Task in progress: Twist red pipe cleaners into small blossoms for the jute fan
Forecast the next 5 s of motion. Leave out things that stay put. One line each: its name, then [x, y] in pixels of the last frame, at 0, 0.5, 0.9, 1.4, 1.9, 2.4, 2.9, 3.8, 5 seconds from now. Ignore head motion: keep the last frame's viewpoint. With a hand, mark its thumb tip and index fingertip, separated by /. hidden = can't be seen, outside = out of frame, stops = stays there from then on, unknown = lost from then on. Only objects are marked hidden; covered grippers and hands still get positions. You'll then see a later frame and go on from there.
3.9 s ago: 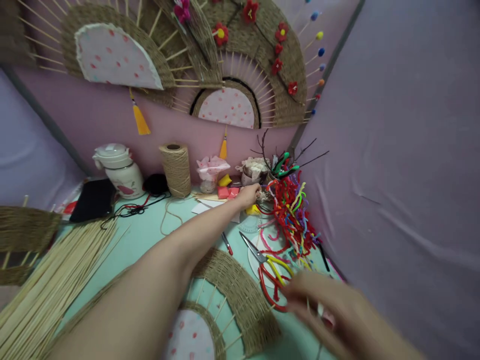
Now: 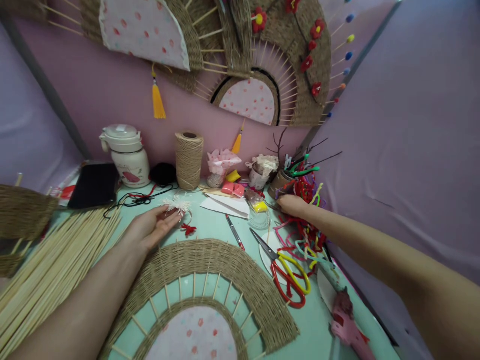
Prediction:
bunch of white flower stamens: [178, 205] [175, 202] [178, 204] [176, 201] [175, 200] [185, 207] [190, 209] [188, 207] [196, 200]
left hand: [169, 209]/[170, 203] [167, 208]/[168, 203] [169, 208]/[169, 204] [168, 206]/[170, 201] [167, 204]/[167, 199] [177, 209]/[178, 205] [183, 210]/[181, 207] [179, 210]/[177, 207] [196, 191]/[190, 186]
right hand: [283, 206]/[282, 207] [283, 200]/[278, 200] [271, 201]/[260, 196] [274, 199]/[268, 201] [217, 220]/[212, 218] [213, 207]/[210, 207] [213, 196]/[208, 197] [202, 213]/[207, 217] [227, 211]/[236, 215]

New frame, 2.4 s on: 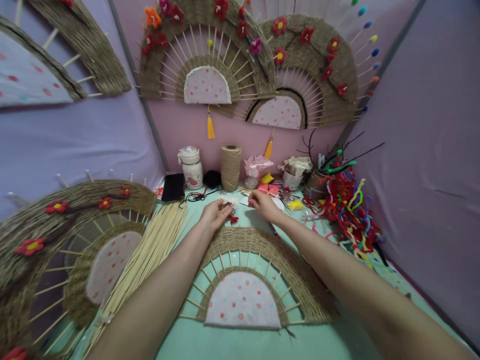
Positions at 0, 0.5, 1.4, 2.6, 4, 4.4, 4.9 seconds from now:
bunch of white flower stamens: [229, 200] [233, 201] [232, 200] [237, 194] [239, 211] stops
left hand: [224, 201]/[225, 198] [228, 202]/[227, 199] [225, 202]/[224, 199] [238, 187]/[233, 183] [269, 270]/[264, 267] [274, 274]/[270, 268] [269, 272]/[271, 269]
right hand: [251, 201]/[248, 201] [251, 191]/[246, 193] [243, 204]/[247, 207] [263, 198]/[270, 203] [286, 257]/[283, 244] [276, 267]/[269, 235] [274, 276]/[263, 244]

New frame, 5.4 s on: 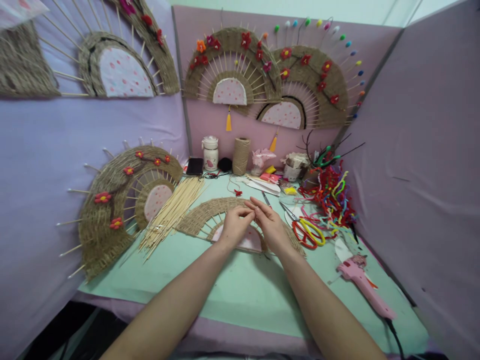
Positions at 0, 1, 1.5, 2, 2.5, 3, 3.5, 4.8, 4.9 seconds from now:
left hand: [255, 213]/[258, 213] [257, 213]/[258, 215] [260, 220]/[255, 224] [258, 217]/[256, 221] [255, 208]/[254, 210] [254, 207]/[253, 207] [252, 209]/[256, 203] [258, 211]/[258, 211] [260, 213]/[259, 214]
right hand: [255, 208]/[251, 197] [259, 210]/[258, 212] [257, 213]/[255, 215] [257, 209]/[256, 212] [259, 207]/[257, 209] stops

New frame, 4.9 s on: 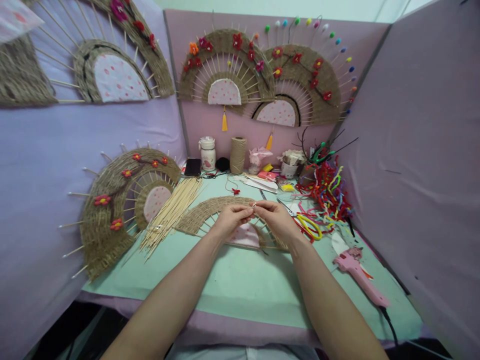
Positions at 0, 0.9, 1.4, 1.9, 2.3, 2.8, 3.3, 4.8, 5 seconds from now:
red pipe cleaner blossom: [235, 192] [235, 192] [235, 192] [235, 192] [235, 192] [235, 192] [235, 192] [247, 181] [247, 200]
left hand: [255, 210]/[255, 211] [257, 212]/[256, 214] [256, 211]/[255, 213] [255, 210]/[255, 213] [255, 210]/[255, 213] [256, 221]/[256, 223] [250, 208]/[252, 210] [246, 181]/[246, 179] [247, 200]/[245, 195]
right hand: [254, 207]/[251, 205] [256, 207]/[251, 202] [256, 207]/[250, 205] [258, 205]/[253, 203] [257, 206]/[252, 203] [256, 215]/[253, 217] [254, 206]/[251, 209] [270, 198]/[266, 201] [266, 199]/[262, 203]

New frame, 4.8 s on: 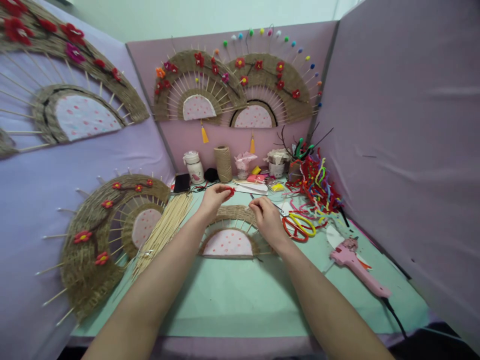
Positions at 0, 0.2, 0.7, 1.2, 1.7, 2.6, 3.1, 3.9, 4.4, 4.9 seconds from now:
red pipe cleaner blossom: [231, 191] [230, 211] [226, 216] [229, 216] [229, 217] stops
left hand: [231, 191]/[232, 189] [231, 211]/[230, 206] [230, 216]/[230, 214] [232, 219]/[233, 217] [231, 216]/[229, 215] [235, 219]/[234, 217] [232, 218]/[229, 219] [236, 220]/[232, 220] stops
right hand: [254, 205]/[250, 209] [249, 207]/[246, 212] [238, 218]/[235, 220] [238, 218]/[236, 221] [237, 219]/[237, 223] [238, 217]/[236, 220] [236, 219]/[235, 219] [237, 221]/[235, 223] [238, 220]/[236, 222] [237, 221]/[232, 220]

